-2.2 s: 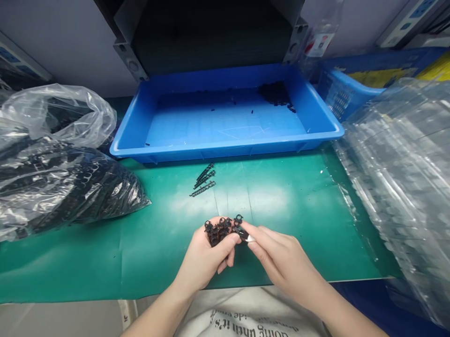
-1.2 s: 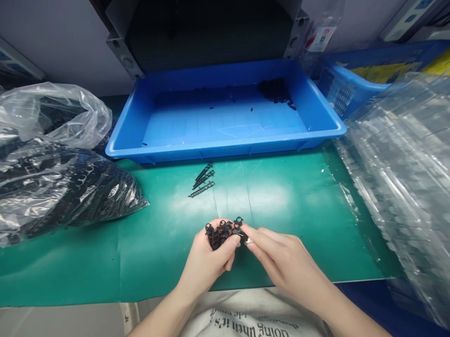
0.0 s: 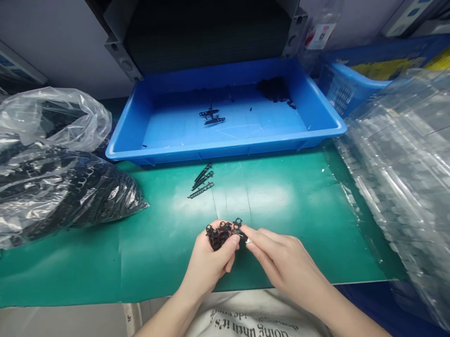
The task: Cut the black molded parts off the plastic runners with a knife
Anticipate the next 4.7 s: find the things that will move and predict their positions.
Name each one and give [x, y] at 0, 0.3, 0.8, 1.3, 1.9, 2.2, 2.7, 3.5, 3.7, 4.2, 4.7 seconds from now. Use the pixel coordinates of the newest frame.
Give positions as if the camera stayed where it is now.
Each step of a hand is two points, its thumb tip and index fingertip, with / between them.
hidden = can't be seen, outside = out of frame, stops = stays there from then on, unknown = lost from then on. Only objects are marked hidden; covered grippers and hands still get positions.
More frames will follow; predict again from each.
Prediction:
white and black utility knife: [249, 242] [248, 241] [262, 234] [260, 225] [248, 241] [245, 243] [243, 243] [241, 242] [240, 241] [261, 233] [265, 234]
bunch of black molded parts: [221, 234] [220, 234] [198, 201] [222, 235] [211, 234] [212, 235] [211, 235] [210, 236] [210, 235] [212, 220] [207, 185]
black ladder-shaped molded part: [201, 191] [201, 191] [205, 187] [237, 229] [230, 229] [230, 229] [230, 229] [229, 227] [229, 226] hidden hidden
black ladder-shaped molded part: [202, 182] [202, 182] [202, 182] [202, 182] [202, 182] [202, 182] [202, 182] [202, 182] [202, 182] [202, 182] [209, 193]
left hand: [238, 232]/[233, 241] [236, 231]/[232, 240] [211, 202]/[209, 197] [237, 237]/[232, 236] [230, 233]/[229, 235] [231, 236]/[230, 238] [230, 235]/[228, 236] [230, 232]/[228, 234] [231, 230]/[228, 236] [224, 219]/[222, 222] [208, 188]/[207, 189]
right hand: [252, 242]/[237, 227] [252, 241]/[237, 226] [257, 231]/[245, 220] [246, 226]/[239, 226] [251, 244]/[231, 227] [248, 245]/[231, 228] [246, 244]/[230, 228] [244, 244]/[231, 228] [244, 242]/[232, 225] [250, 231]/[241, 214] [253, 232]/[243, 218]

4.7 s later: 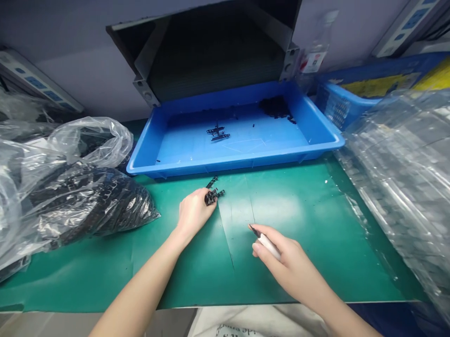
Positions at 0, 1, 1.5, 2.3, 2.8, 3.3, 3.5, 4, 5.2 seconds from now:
white and black utility knife: [269, 245] [255, 255] [276, 277] [277, 278] [276, 279] [273, 277] [254, 253] [251, 255] [250, 257]
bunch of black molded parts: [213, 197] [215, 244] [213, 244] [215, 245] [216, 244] [214, 245] [214, 245] [216, 248] [221, 250]
black ladder-shaped molded part: [215, 205] [234, 239] [231, 236] [233, 236] [234, 236] [232, 236] [234, 236] [235, 240] [237, 241]
left hand: [214, 200]/[213, 201] [235, 247]/[232, 252] [232, 243]/[230, 255] [234, 243]/[232, 255] [234, 244]/[231, 255] [235, 243]/[231, 250] [234, 245]/[230, 251] [235, 249]/[229, 251] [239, 248]/[237, 246]
right hand: [256, 243]/[247, 230] [257, 253]/[238, 239] [261, 241]/[243, 239] [260, 243]/[245, 239] [258, 243]/[245, 241] [257, 242]/[240, 242] [254, 251]/[235, 240] [253, 259]/[237, 242] [254, 259]/[239, 241]

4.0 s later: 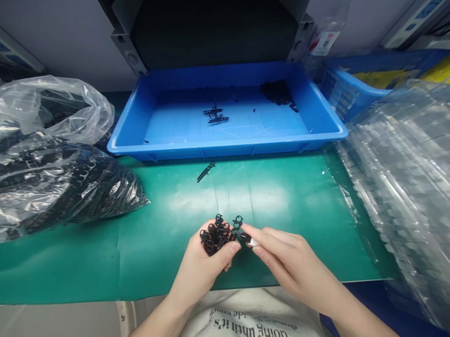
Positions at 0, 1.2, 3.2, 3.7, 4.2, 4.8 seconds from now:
white and black utility knife: [253, 242] [251, 245] hidden hidden hidden [284, 255]
black ladder-shaped molded part: [206, 172] [206, 172] [206, 172] [206, 172] [206, 172] [233, 222]
left hand: [236, 237]/[229, 239] [240, 236]/[237, 234] unknown

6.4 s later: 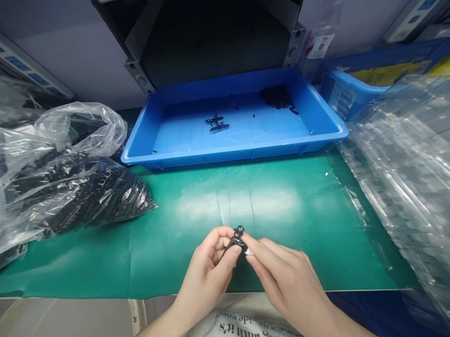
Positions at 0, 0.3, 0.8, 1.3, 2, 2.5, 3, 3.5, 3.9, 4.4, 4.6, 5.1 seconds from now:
white and black utility knife: [249, 252] [248, 249] [272, 250] [277, 247] [276, 228] [284, 227] [292, 226] [304, 219] stops
black ladder-shaped molded part: [236, 239] [234, 237] [230, 229] [190, 123] [216, 107] [246, 170] [233, 162] [219, 153] [229, 258] [222, 249] [223, 252] [220, 238]
black plastic runner: [217, 124] [217, 124] [217, 124] [217, 124] [225, 123] [251, 213] stops
black plastic runner: hidden hidden hidden hidden hidden hidden [244, 12] [264, 158] [282, 278] [269, 268] [269, 267] [267, 275]
left hand: [237, 243]/[236, 241] [236, 237]/[236, 236] [236, 230]/[237, 233] [209, 120]/[213, 120] [225, 109]/[227, 114] [257, 156]/[269, 166] [252, 12]/[242, 23] [252, 155]/[248, 157] [267, 262]/[265, 279] [254, 258]/[246, 259] [256, 260]/[247, 267] [247, 249]/[239, 250]
right hand: [253, 255]/[239, 236] [251, 252]/[238, 233] [263, 219]/[247, 216] [276, 207]/[259, 208] [284, 210]/[265, 205] unknown

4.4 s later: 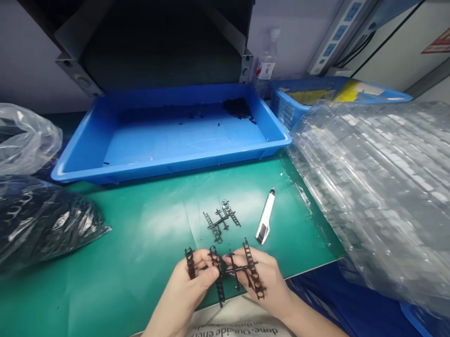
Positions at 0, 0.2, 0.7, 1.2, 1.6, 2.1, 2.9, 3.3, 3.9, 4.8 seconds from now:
black ladder-shaped molded part: [191, 263] [191, 266] [188, 252] [192, 259] hidden hidden [188, 242] [180, 238] [197, 249] [171, 234]
black plastic runner: [221, 220] [221, 220] [221, 220] [221, 220] [221, 220] [226, 221] [242, 254] [228, 245] [231, 255] [247, 238]
black plastic runner: [236, 271] [236, 269] [235, 278] [234, 274] [278, 283] [291, 264] [267, 257] [263, 252] [258, 264] [261, 253]
black ladder-shaped molded part: hidden hidden [217, 279] [216, 280] [184, 207] [175, 211] stops
black ladder-shaped molded part: hidden hidden hidden hidden hidden hidden [207, 241] [180, 212] stops
black ladder-shaped molded part: hidden hidden hidden hidden hidden hidden hidden [223, 261] [216, 257] [190, 224]
left hand: [221, 264]/[216, 267] [222, 266]/[217, 275] [214, 257]/[208, 260] [214, 264]/[212, 267] [178, 208]/[180, 202] [212, 236]/[223, 232] [209, 243]/[204, 247] [199, 232]/[197, 236] [213, 249]/[215, 259] [180, 227]/[183, 230]
right hand: [237, 267]/[218, 261] [235, 264]/[219, 259] [240, 270]/[221, 275] [234, 272]/[219, 280] [247, 262]/[243, 272] [266, 240]/[244, 234] [240, 252]/[231, 255] [232, 247]/[230, 253] [227, 253]/[223, 262] [234, 247]/[233, 254]

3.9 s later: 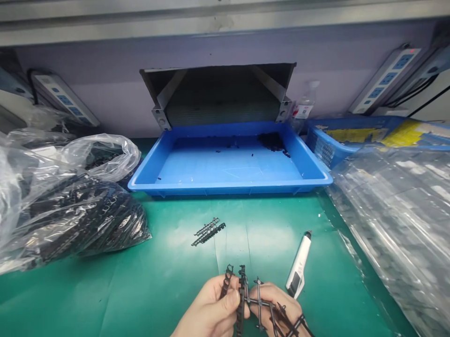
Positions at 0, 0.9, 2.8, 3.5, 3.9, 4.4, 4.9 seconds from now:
white and black utility knife: [300, 265] [300, 265] hidden [285, 283] [266, 294] [243, 299] [240, 297]
black ladder-shaped molded part: [226, 282] [201, 257] outside [208, 273] [211, 285] stops
black plastic runner: [259, 301] [276, 287] hidden hidden hidden hidden hidden
black plastic runner: [292, 326] [297, 312] hidden hidden hidden hidden hidden
black ladder-shaped molded part: [241, 298] [217, 250] [212, 255] [224, 263] [225, 288] stops
left hand: [244, 287]/[242, 300] [210, 252]/[211, 255] [44, 319]/outside [225, 265]/[219, 272] [234, 291]/[227, 281] [229, 292]/[224, 290] [229, 287]/[222, 293]
right hand: [255, 297]/[249, 308] [264, 292]/[261, 301] unknown

